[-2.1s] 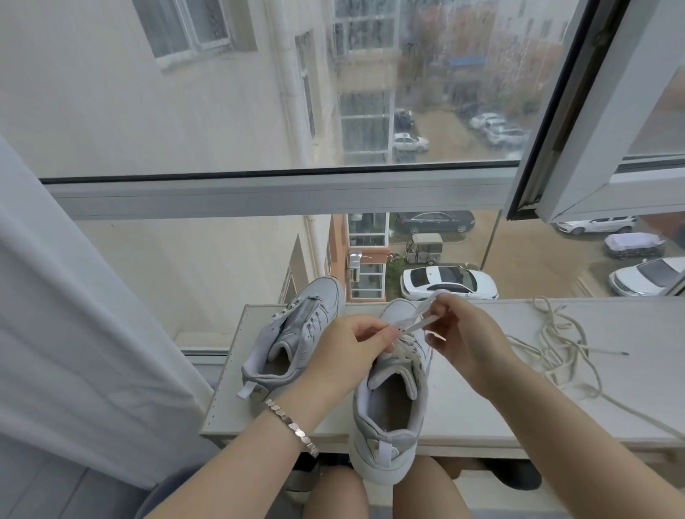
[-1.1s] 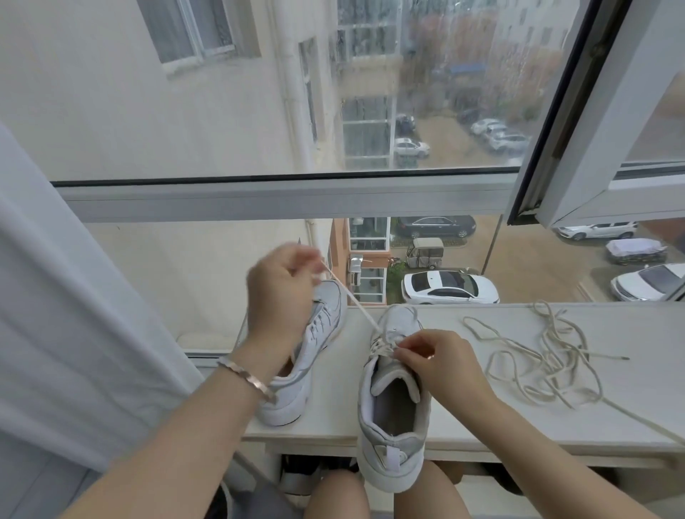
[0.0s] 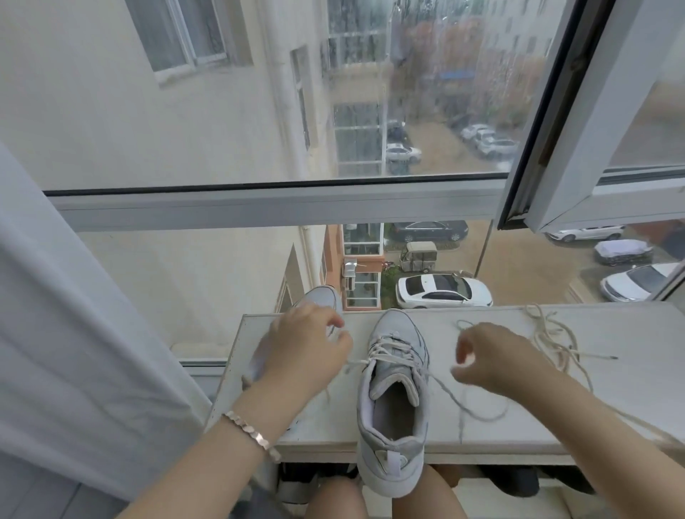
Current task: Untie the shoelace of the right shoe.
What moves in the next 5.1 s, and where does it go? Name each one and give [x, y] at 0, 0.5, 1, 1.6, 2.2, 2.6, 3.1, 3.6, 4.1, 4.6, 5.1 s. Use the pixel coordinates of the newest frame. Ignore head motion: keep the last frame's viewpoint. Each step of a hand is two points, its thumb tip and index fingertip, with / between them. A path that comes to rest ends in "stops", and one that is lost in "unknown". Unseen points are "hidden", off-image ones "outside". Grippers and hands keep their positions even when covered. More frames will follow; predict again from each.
white sneaker: [393, 403] [397, 403] [403, 401] [401, 395] [393, 390] [392, 388] [392, 389] stops
off-white shoelace: [396, 358] [409, 361] [415, 362] [427, 353] [401, 354] [402, 353] [404, 354] [408, 354] [408, 367] [411, 366] [420, 391]
left hand: [341, 320]/[340, 315] [428, 393]/[412, 359] [431, 407]/[411, 372] [414, 406]/[412, 368] [413, 396]/[396, 367] [412, 391]/[396, 365] [411, 389]/[399, 363] [408, 388]/[399, 366] [409, 398]/[399, 368] stops
right hand: [451, 366]/[461, 364] [401, 360]/[411, 369] [403, 329]/[408, 344] [446, 319]/[450, 317] [406, 373]/[400, 363] [417, 373]/[417, 370] [416, 377]/[396, 359] [437, 376]/[430, 371] [376, 351]/[368, 348] [404, 342]/[407, 345] [364, 353]/[367, 351]

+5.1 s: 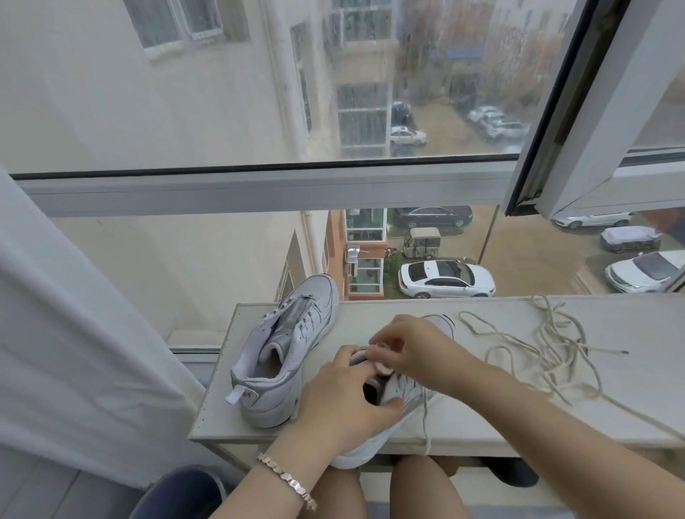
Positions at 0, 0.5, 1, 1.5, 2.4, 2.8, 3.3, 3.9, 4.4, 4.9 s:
off-white shoelace: [420, 387] [413, 350] [417, 383] [427, 351] [416, 354] [416, 358] [415, 343] [413, 371] [415, 380] [411, 340]
left hand: [405, 397]/[393, 366] [404, 398]/[399, 368] [407, 396]/[397, 364] [407, 398]/[399, 367] [406, 394]/[397, 365] [408, 383]/[396, 358] [406, 384]/[395, 355] [406, 385]/[394, 358] [408, 388]/[395, 365] [409, 390]/[397, 365]
right hand: [361, 347]/[364, 344] [431, 311]/[430, 326] [378, 339]/[371, 338] [495, 300]/[493, 314] [419, 325]/[412, 327] [421, 335]/[445, 360] [441, 244]/[466, 258] [390, 337]/[387, 337] [398, 337]/[404, 338] [437, 306]/[435, 300]

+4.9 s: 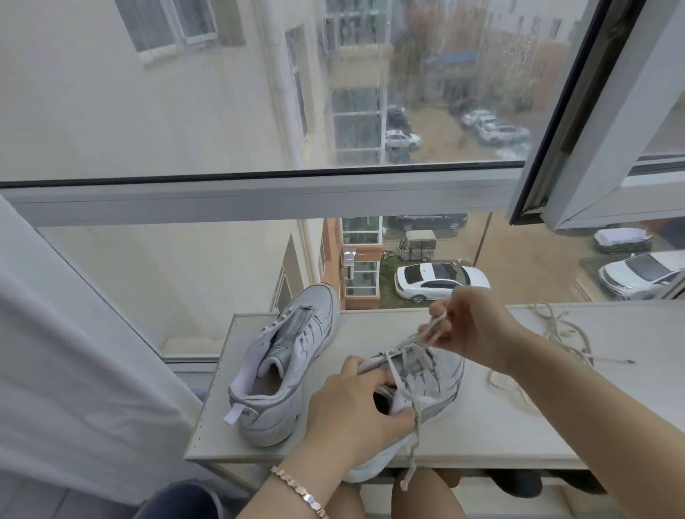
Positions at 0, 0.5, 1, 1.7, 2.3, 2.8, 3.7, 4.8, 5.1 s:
off-white shoelace: [414, 353] [422, 359] [412, 380] [417, 367] [431, 360] [416, 383] [419, 382] [423, 384] [424, 375]
left hand: [413, 407]/[401, 380] [415, 409]/[401, 380] [418, 407]/[402, 382] [418, 408]/[406, 381] [420, 408]/[410, 382] [412, 400]/[410, 379] [409, 403]/[405, 384] [419, 401]/[416, 390] [418, 399]/[415, 389]
right hand: [441, 318]/[439, 313] [447, 302]/[470, 316] [396, 343]/[388, 331] [413, 334]/[408, 316] [461, 312]/[455, 327] [414, 372]/[407, 372] [419, 378]/[413, 369] [436, 381]/[425, 383] [438, 354]/[431, 362]

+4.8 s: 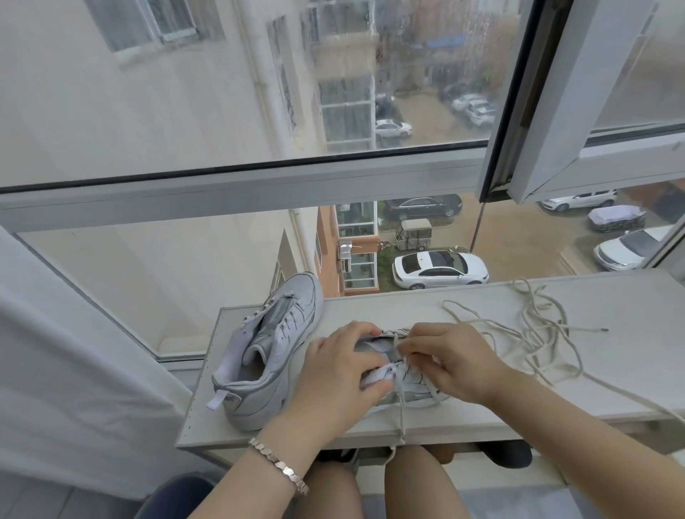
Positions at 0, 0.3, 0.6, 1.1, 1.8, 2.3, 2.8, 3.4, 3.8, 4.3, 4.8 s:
white sneaker: [377, 377] [378, 376] [379, 374] [379, 369] [384, 367] [384, 368] [384, 367] [385, 366] [386, 365] [384, 371] [377, 369]
off-white shoelace: [401, 362] [404, 354] [402, 352] [411, 345] [424, 334] [404, 342] [425, 336] [408, 337] [411, 333] [411, 343] [402, 345]
left hand: [396, 377]/[394, 368] [396, 376]/[394, 368] [396, 372]/[393, 365] [394, 373]/[393, 359] [395, 369]/[393, 359] [397, 370]/[393, 355] [397, 368]/[392, 357] [399, 368]/[394, 353] [400, 366]/[396, 352] [401, 369]/[401, 337] [398, 372]/[398, 344]
right hand: [413, 358]/[403, 361] [417, 333]/[410, 341] [392, 346]/[411, 364] [407, 309]/[426, 317] [468, 286]/[471, 285] [424, 374]/[405, 357] [461, 324]/[454, 319] [416, 361]/[418, 355] [430, 327]/[422, 340] [400, 324]/[407, 334] [403, 322]/[406, 330]

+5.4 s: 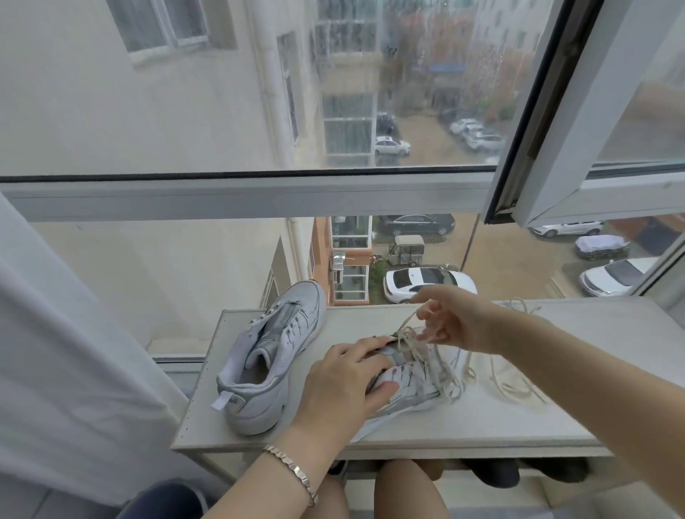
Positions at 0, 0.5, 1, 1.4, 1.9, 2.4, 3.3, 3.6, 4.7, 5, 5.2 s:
off-white shoelace: [415, 342] [424, 339] [423, 348] [420, 348] [416, 359] [432, 349] [419, 351] [416, 354] [436, 351] [428, 349] [423, 333]
left hand: [397, 381]/[396, 363] [403, 382]/[400, 364] [401, 382]/[402, 367] [401, 381]/[402, 367] [400, 381]/[400, 368] [400, 381]/[399, 369] [402, 381]/[401, 368] [411, 393]/[408, 364] [387, 391]/[395, 359] [403, 398]/[405, 366] [388, 381]/[397, 349]
right hand: [410, 306]/[420, 313] [466, 293]/[467, 288] [419, 335]/[406, 324] [421, 291]/[422, 318] [405, 343]/[399, 340] [512, 266]/[504, 274] [410, 311]/[421, 308] [401, 353]/[412, 366] [420, 343]/[430, 351] [400, 338]/[396, 350] [412, 315]/[428, 341]

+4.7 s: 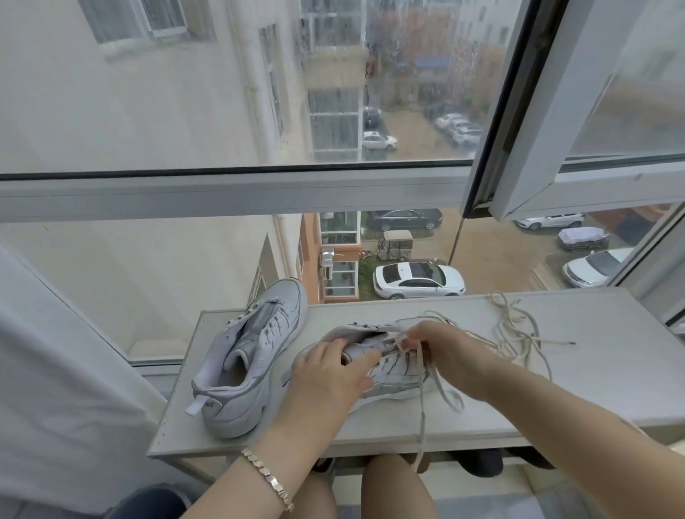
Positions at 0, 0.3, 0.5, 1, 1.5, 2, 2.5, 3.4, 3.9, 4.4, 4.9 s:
white sneaker: [364, 370] [365, 380] [356, 381] [354, 379] [348, 379] [350, 388] [348, 389] [349, 386] [356, 384] [352, 386] [358, 387]
off-white shoelace: [415, 348] [408, 345] [402, 330] [440, 316] [359, 332] [369, 346] [370, 339] [369, 338] [408, 340] [386, 349] [398, 347]
left hand: [368, 389]/[376, 356] [383, 395]/[386, 363] [369, 379]/[378, 346] [366, 373]/[368, 342] [371, 380]/[367, 346] [372, 393]/[371, 358] [369, 392]/[369, 360] [369, 389]/[371, 356] [371, 391]/[373, 358] stops
right hand: [399, 340]/[410, 347] [380, 335]/[375, 347] [391, 312]/[406, 338] [483, 243]/[509, 269] [358, 326]/[355, 323] [373, 337]/[377, 342] [361, 332]/[354, 318] [355, 328]/[348, 323] [458, 302]/[453, 302] [362, 321]/[362, 320] [379, 331]/[414, 333]

